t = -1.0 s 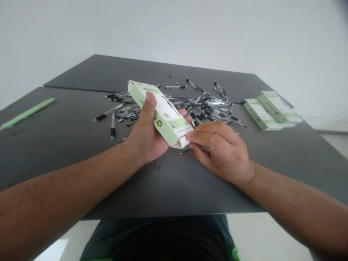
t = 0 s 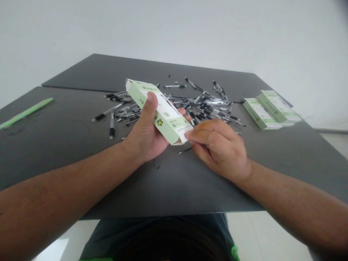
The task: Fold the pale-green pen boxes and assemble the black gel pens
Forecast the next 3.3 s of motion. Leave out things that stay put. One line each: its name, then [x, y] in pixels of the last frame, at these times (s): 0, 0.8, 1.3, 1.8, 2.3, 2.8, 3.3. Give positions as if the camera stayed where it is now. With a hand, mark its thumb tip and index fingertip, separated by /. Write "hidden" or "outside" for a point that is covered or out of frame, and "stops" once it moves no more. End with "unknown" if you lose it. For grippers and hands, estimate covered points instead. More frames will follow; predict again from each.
pale-green pen box: [159, 112] [160, 113] [161, 113] [161, 113] [161, 113] [164, 114] [166, 115]
left hand: [158, 88]/[173, 101] [155, 89]/[167, 95] [155, 90]/[170, 97] [151, 87]/[172, 102] [158, 93]/[174, 103] [167, 95]/[178, 108] [170, 98]/[180, 110]
right hand: [192, 139]/[186, 139] [193, 137]/[189, 136] [194, 137]/[187, 137] [194, 139]/[187, 138] [192, 140]/[189, 140] [185, 146]/[188, 138] [181, 153]/[186, 143]

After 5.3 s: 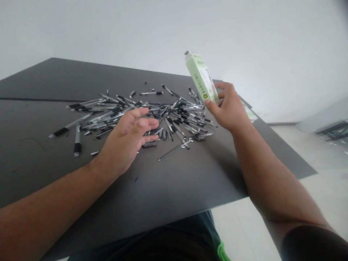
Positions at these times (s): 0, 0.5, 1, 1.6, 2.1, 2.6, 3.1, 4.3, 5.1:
clear pen barrel with black grip: hidden hidden hidden hidden [178, 130] [178, 130] [179, 129] [183, 121] [177, 144]
left hand: [149, 116]/[148, 112] [156, 122]/[153, 119] [157, 124]/[155, 119] [136, 121]/[137, 114] [142, 131]/[144, 128] [143, 132]/[145, 130] [143, 132]/[145, 131] [133, 148]/[135, 152] [138, 141]/[141, 141]

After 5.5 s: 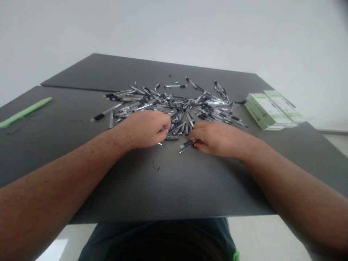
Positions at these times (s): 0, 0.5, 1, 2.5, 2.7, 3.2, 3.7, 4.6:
clear pen barrel with black grip: [193, 142] [200, 125] [198, 127] [199, 107] stops
thin pen refill: [191, 147] hidden hidden [155, 90] [155, 90] [157, 92] [162, 94] [173, 102]
left hand: [163, 130]/[163, 132] [175, 128]/[180, 124] [179, 128]/[181, 129] [153, 87]/[148, 92] [153, 89]/[149, 93] [153, 88]/[149, 94] [153, 89]/[149, 94] [160, 96]/[157, 98]
right hand: [197, 143]/[195, 146] [196, 127]/[192, 126] [195, 130]/[190, 130] [203, 112]/[199, 112] stops

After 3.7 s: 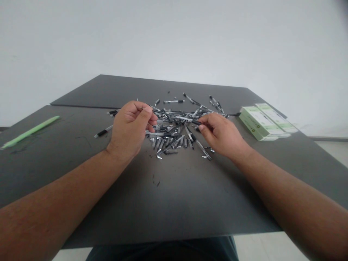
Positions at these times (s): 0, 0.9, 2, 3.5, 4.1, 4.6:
clear pen barrel with black grip: [197, 123] [196, 124] [190, 136] [193, 133] stops
thin pen refill: [162, 112] [171, 118] hidden hidden hidden hidden
left hand: [154, 108]/[150, 113] [160, 114]/[158, 116] [174, 137]/[173, 139] [155, 157]/[157, 162] [157, 159]/[157, 165] [161, 164]/[166, 163]
right hand: [201, 126]/[197, 126] [199, 128]/[196, 126] [191, 140]/[186, 138] [194, 136]/[190, 135] stops

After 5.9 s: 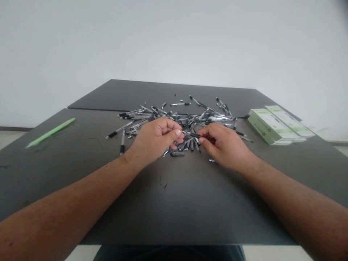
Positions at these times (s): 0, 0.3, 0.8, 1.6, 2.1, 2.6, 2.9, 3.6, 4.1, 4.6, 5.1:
clear pen barrel with black grip: [199, 136] [198, 139] [197, 140] [197, 140] [197, 140] [197, 140] [197, 141] [197, 141] [197, 141] [195, 144] [196, 139]
small silver pen tip: [183, 133] [186, 137] [186, 138] [186, 138] [186, 138] [186, 139] [186, 139] [187, 139] [186, 140] [187, 143] [185, 138]
left hand: [183, 131]/[180, 131] [186, 137]/[183, 137] [187, 139]/[184, 139] [185, 139]/[183, 139] [185, 140]/[183, 139] [184, 140]/[184, 139] [184, 140]/[183, 139] [182, 140]/[183, 140] [183, 140]/[183, 141] [184, 144]/[184, 146] [182, 139]/[182, 139]
right hand: [202, 139]/[198, 139] [200, 142]/[196, 143] [199, 142]/[195, 142] [198, 143]/[198, 144] [198, 144]/[199, 144] [198, 143]/[198, 146] [199, 144]/[200, 145] [198, 145]/[199, 146] [197, 144]/[197, 147] [195, 146]/[191, 146] [201, 142]/[198, 142]

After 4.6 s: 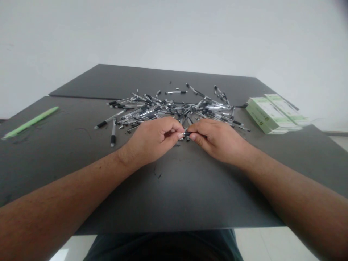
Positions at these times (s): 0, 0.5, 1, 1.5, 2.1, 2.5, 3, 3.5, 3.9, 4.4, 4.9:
clear pen barrel with black grip: [191, 133] [192, 128] [192, 129] [200, 120] [199, 120] [199, 120] [201, 122] [187, 158] [194, 144] [199, 142] [200, 140]
small silver pen tip: [183, 133] [180, 128] [181, 129] [186, 116] [184, 116] [184, 117] [189, 114] [173, 163] [179, 149] [186, 143] [187, 141]
left hand: [179, 134]/[180, 136] [177, 128]/[177, 128] [178, 129]/[177, 129] [172, 135]/[174, 132] [168, 143]/[170, 144] [169, 147]/[170, 146] [166, 129]/[166, 127] [167, 125]/[167, 125] [169, 128]/[170, 125] [163, 130]/[168, 133] [164, 146]/[167, 147]
right hand: [191, 136]/[186, 136] [197, 132]/[194, 132] [196, 132]/[192, 134] [202, 123]/[199, 124] [202, 123]/[199, 124] [201, 124]/[198, 124] [201, 128]/[197, 126] [188, 158]/[176, 158] [192, 151]/[188, 148] [190, 147]/[188, 143] [192, 145]/[189, 141]

